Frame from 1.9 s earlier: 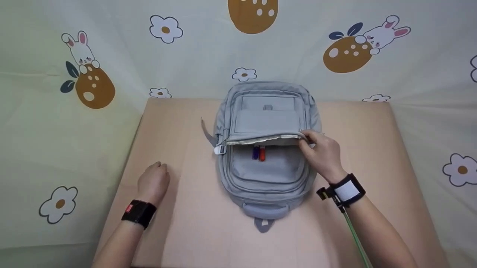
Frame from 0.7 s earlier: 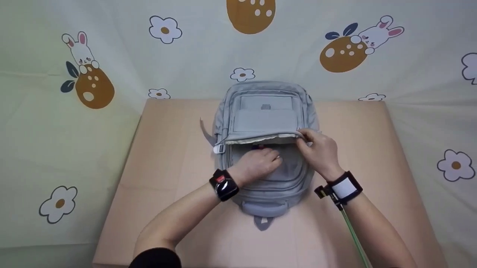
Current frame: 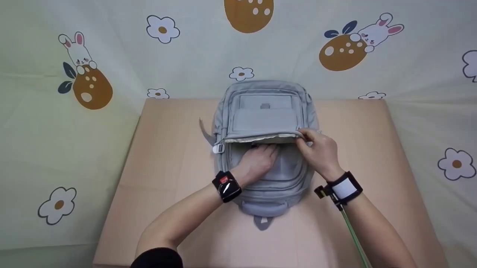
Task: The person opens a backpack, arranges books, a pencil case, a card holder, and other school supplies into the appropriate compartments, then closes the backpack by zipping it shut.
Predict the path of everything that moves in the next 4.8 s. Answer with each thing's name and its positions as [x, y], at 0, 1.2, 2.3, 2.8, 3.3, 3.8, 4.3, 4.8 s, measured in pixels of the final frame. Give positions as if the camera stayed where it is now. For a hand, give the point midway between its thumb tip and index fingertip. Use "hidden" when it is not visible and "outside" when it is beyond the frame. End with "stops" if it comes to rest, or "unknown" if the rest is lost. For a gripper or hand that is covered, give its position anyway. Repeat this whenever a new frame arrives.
left hand: [272, 155] [244, 177] [223, 140] [221, 144] [221, 160] [220, 161] [220, 166] [234, 184]
right hand: [295, 138] [292, 177] [238, 155] unknown

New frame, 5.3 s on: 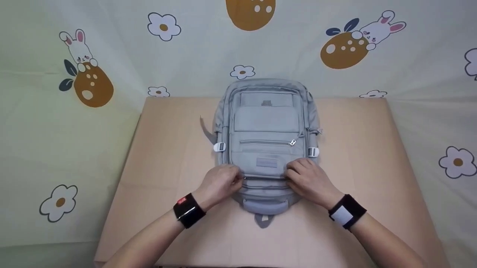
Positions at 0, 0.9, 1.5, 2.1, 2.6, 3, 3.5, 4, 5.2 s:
left hand: [236, 182] [263, 181] [264, 186] [241, 174] [241, 175] [251, 177] [281, 173] [281, 175] [296, 167]
right hand: [283, 179] [286, 178] [268, 182] [270, 182] [288, 179] [300, 177] [300, 177] [308, 167] [311, 155]

